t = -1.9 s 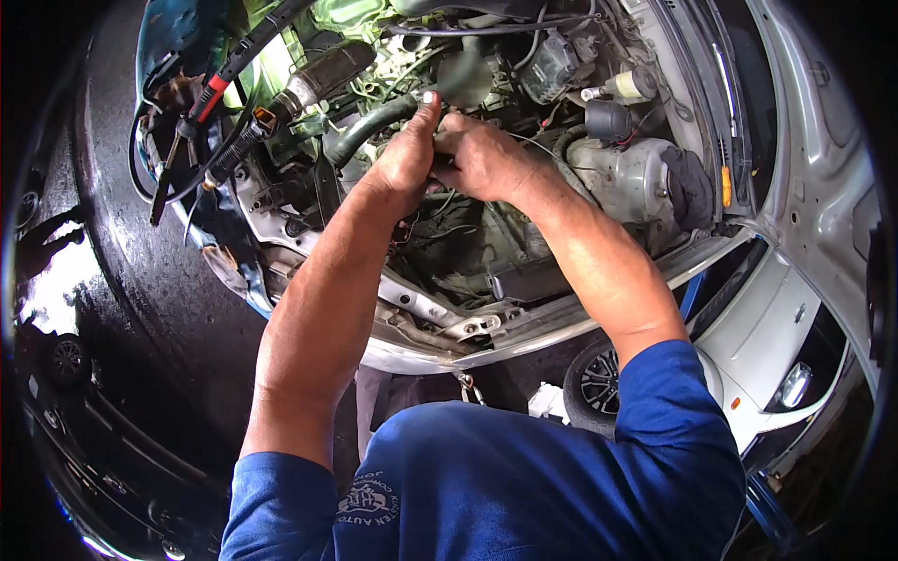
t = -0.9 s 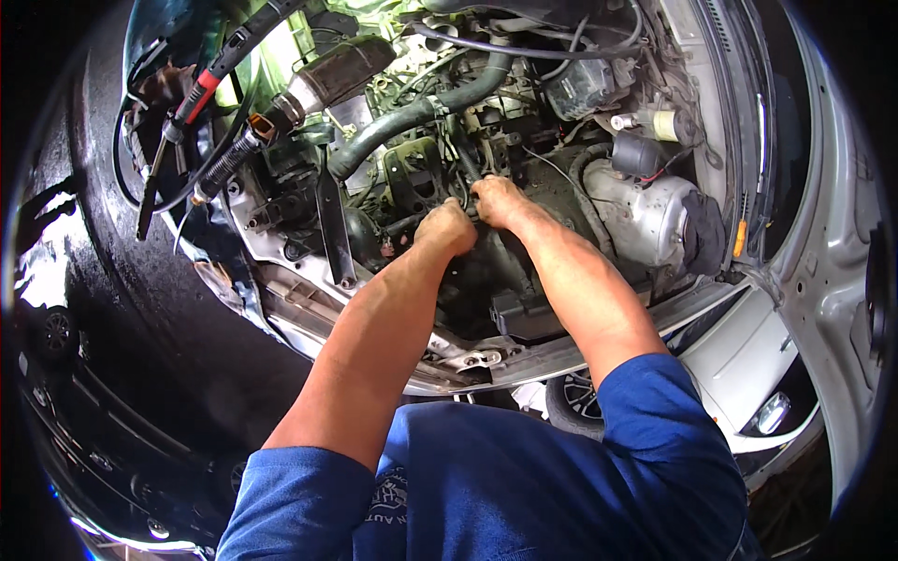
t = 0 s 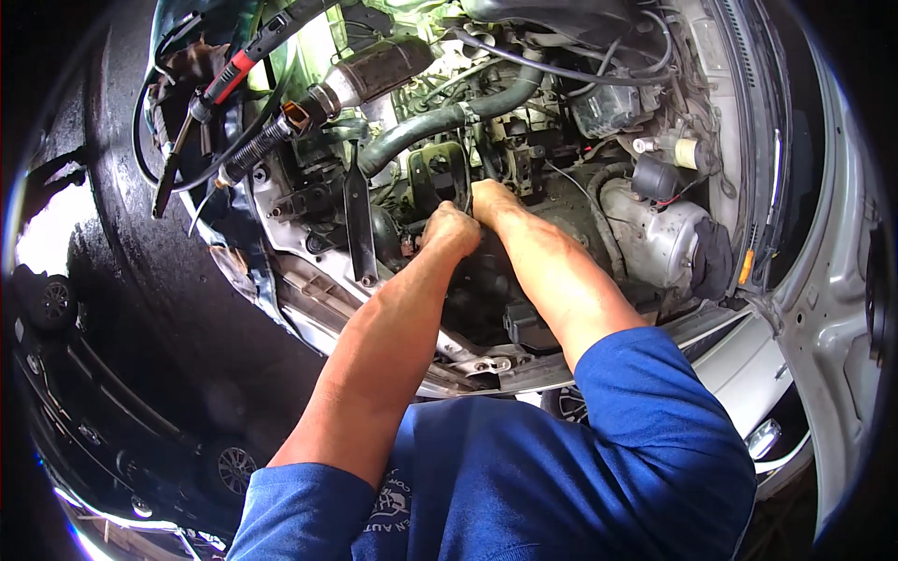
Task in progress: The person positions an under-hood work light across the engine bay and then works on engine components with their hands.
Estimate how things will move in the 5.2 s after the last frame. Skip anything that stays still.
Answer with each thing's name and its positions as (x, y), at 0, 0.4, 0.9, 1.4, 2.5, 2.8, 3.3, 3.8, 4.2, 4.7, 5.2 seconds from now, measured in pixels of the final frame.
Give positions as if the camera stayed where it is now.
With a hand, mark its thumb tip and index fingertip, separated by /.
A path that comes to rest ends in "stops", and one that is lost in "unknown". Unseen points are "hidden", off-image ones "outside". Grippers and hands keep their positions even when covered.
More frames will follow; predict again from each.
left hand: (465, 223)/(451, 211) (491, 227)/(476, 208) (239, 198)/(228, 192) (255, 199)/(243, 192) (277, 189)/(268, 182) (279, 188)/(268, 180) (278, 189)/(267, 182) (276, 189)/(262, 181) (278, 186)/(264, 175) stops

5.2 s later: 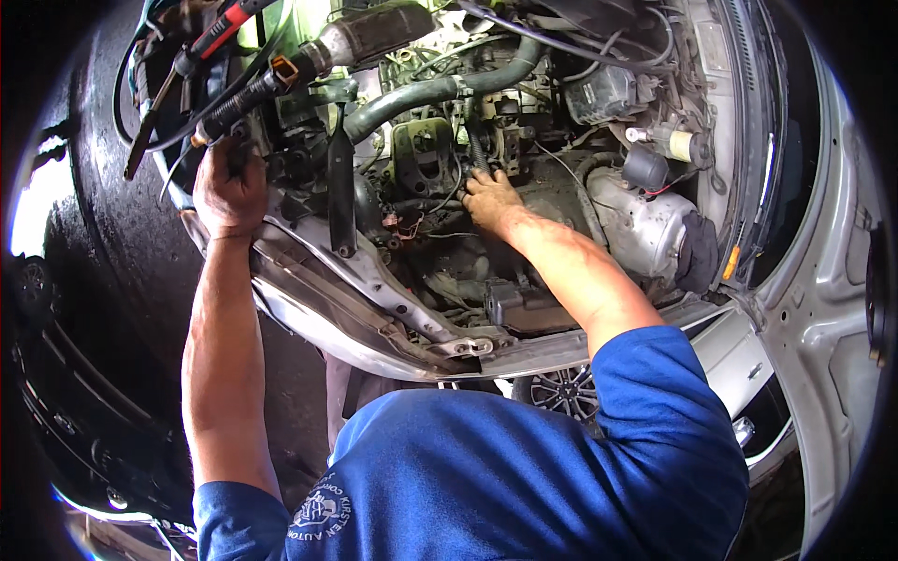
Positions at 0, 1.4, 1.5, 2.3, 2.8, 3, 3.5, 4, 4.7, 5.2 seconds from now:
small dark metal bolt: hidden (508, 176) (522, 177) (586, 221) (576, 215) (543, 211) hidden hidden hidden hidden
left hand: (252, 146)/(237, 134) (425, 183)/(420, 178) (423, 183)/(418, 178) (421, 181)/(410, 176) (423, 182)/(417, 176) (421, 184)/(417, 175) (428, 181)/(424, 177) stops
right hand: (474, 202)/(463, 191) (514, 178)/(516, 173) (526, 178)/(529, 171) (589, 222)/(589, 212) (571, 217)/(572, 204) (539, 215)/(539, 200) (470, 183)/(468, 186) stops

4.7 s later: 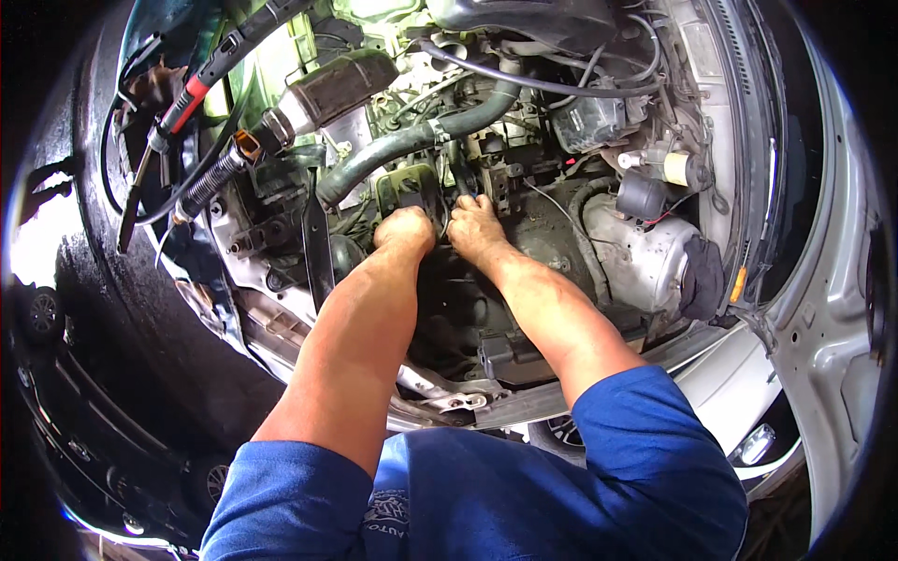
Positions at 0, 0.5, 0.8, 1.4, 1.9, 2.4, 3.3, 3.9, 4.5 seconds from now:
black wiring harness with connectors: hidden hidden hidden (395, 256) (395, 256) (395, 256) (460, 306) (424, 273) (417, 268)
small dark metal bolt: hidden hidden hidden (483, 312) (463, 324) hidden hidden hidden hidden
left hand: (419, 229)/(416, 221) (418, 228)/(414, 219) (419, 222)/(416, 214) (478, 303)/(481, 281) (447, 289)/(479, 291) (199, 251)/(191, 247) (197, 232)/(187, 230) (352, 331)/(349, 323) (205, 236)/(195, 229)
right hand: (456, 231)/(456, 228) (458, 226)/(457, 225) (488, 234)/(487, 223) (503, 321)/(499, 305) (482, 344)/(473, 334) (437, 266)/(423, 251) (479, 312)/(470, 302) (433, 276)/(423, 265) (416, 273)/(416, 268)

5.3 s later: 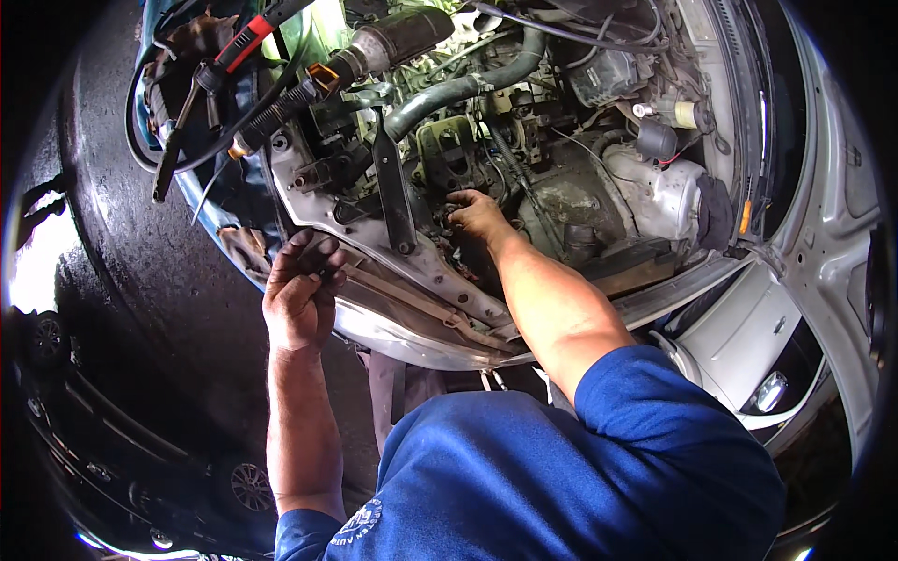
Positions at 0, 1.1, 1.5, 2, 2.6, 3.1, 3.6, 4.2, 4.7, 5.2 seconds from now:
left hand: (311, 276)/(308, 231) (240, 231)/(229, 215) (246, 214)/(241, 200) (246, 213)/(240, 202) (254, 214)/(248, 203) stops
right hand: (449, 214)/(448, 194) (469, 207)/(471, 199) (450, 207)/(455, 198) (476, 197)/(482, 195) (489, 183)/(497, 174) (497, 182)/(497, 178) stops

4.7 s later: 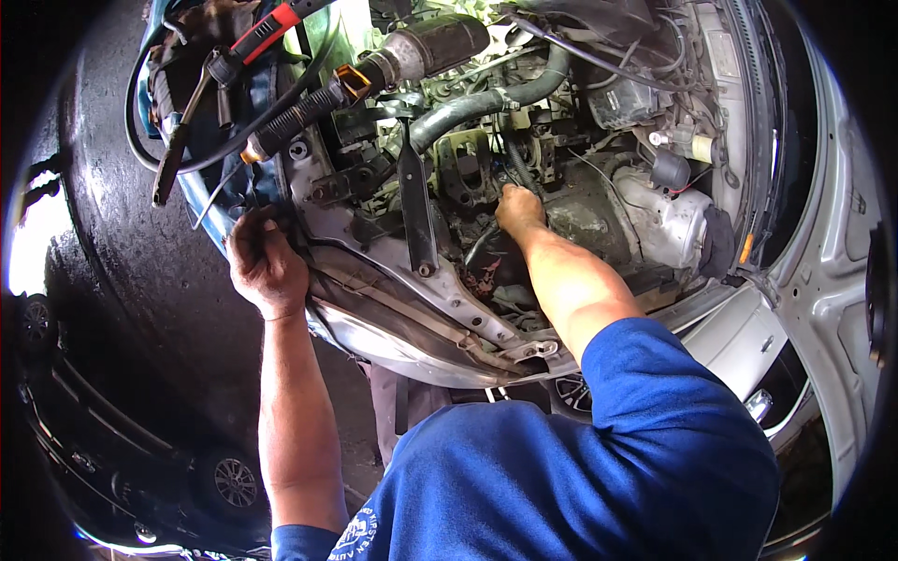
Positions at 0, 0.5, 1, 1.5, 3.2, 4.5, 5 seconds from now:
black wiring harness with connectors: (488, 234) (489, 233) (487, 231) (487, 232) (515, 264) (527, 230) (517, 227)
left hand: (265, 221)/(260, 209) (265, 219)/(261, 207) (263, 220)/(257, 207) (263, 221)/(260, 208) (429, 193)/(423, 191) (431, 209)/(420, 206) (398, 210)/(388, 211)
right hand: (506, 196)/(509, 194) (506, 193)/(509, 189) (505, 196)/(508, 193) (507, 197)/(507, 189) (522, 290)/(511, 244) (528, 292)/(514, 255) (520, 297)/(504, 257)

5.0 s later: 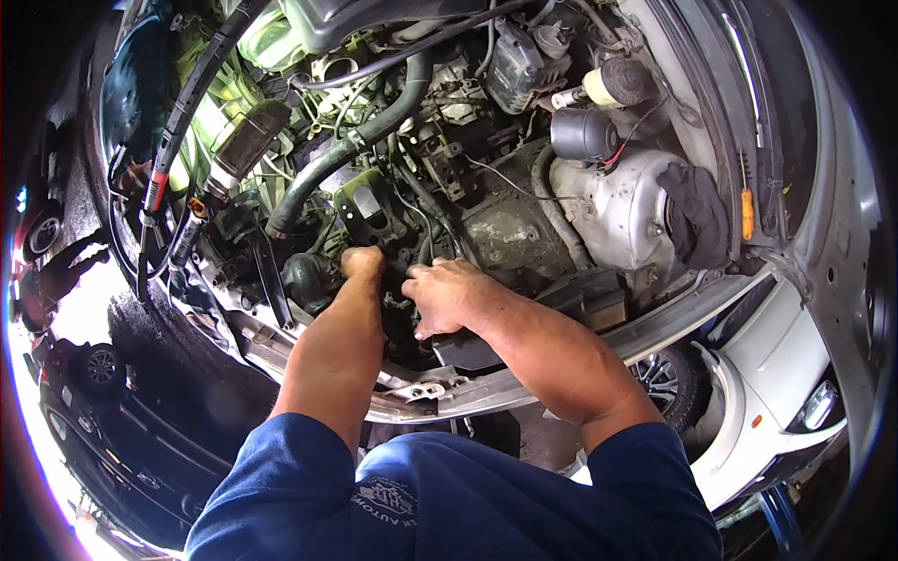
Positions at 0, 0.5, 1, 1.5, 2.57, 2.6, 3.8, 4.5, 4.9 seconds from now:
black wiring harness with connectors: (422, 261) (411, 264) (440, 259) (416, 260) (441, 291) (442, 292) (452, 283) (417, 278) (451, 248)
left hand: (371, 252)/(366, 254) (367, 261)/(366, 261) (399, 246)/(392, 247) (371, 264)/(365, 265) (398, 242)/(393, 245) (390, 244)/(385, 246) (406, 239)/(404, 242) (399, 245)/(382, 247) (446, 292)/(435, 288)
right hand: (426, 331)/(418, 292) (419, 332)/(412, 299) (448, 325)/(442, 291) (421, 334)/(415, 298) (439, 327)/(432, 279) (434, 329)/(426, 281) (445, 326)/(438, 282) (641, 60)/(661, 49) (741, 93)/(763, 100)

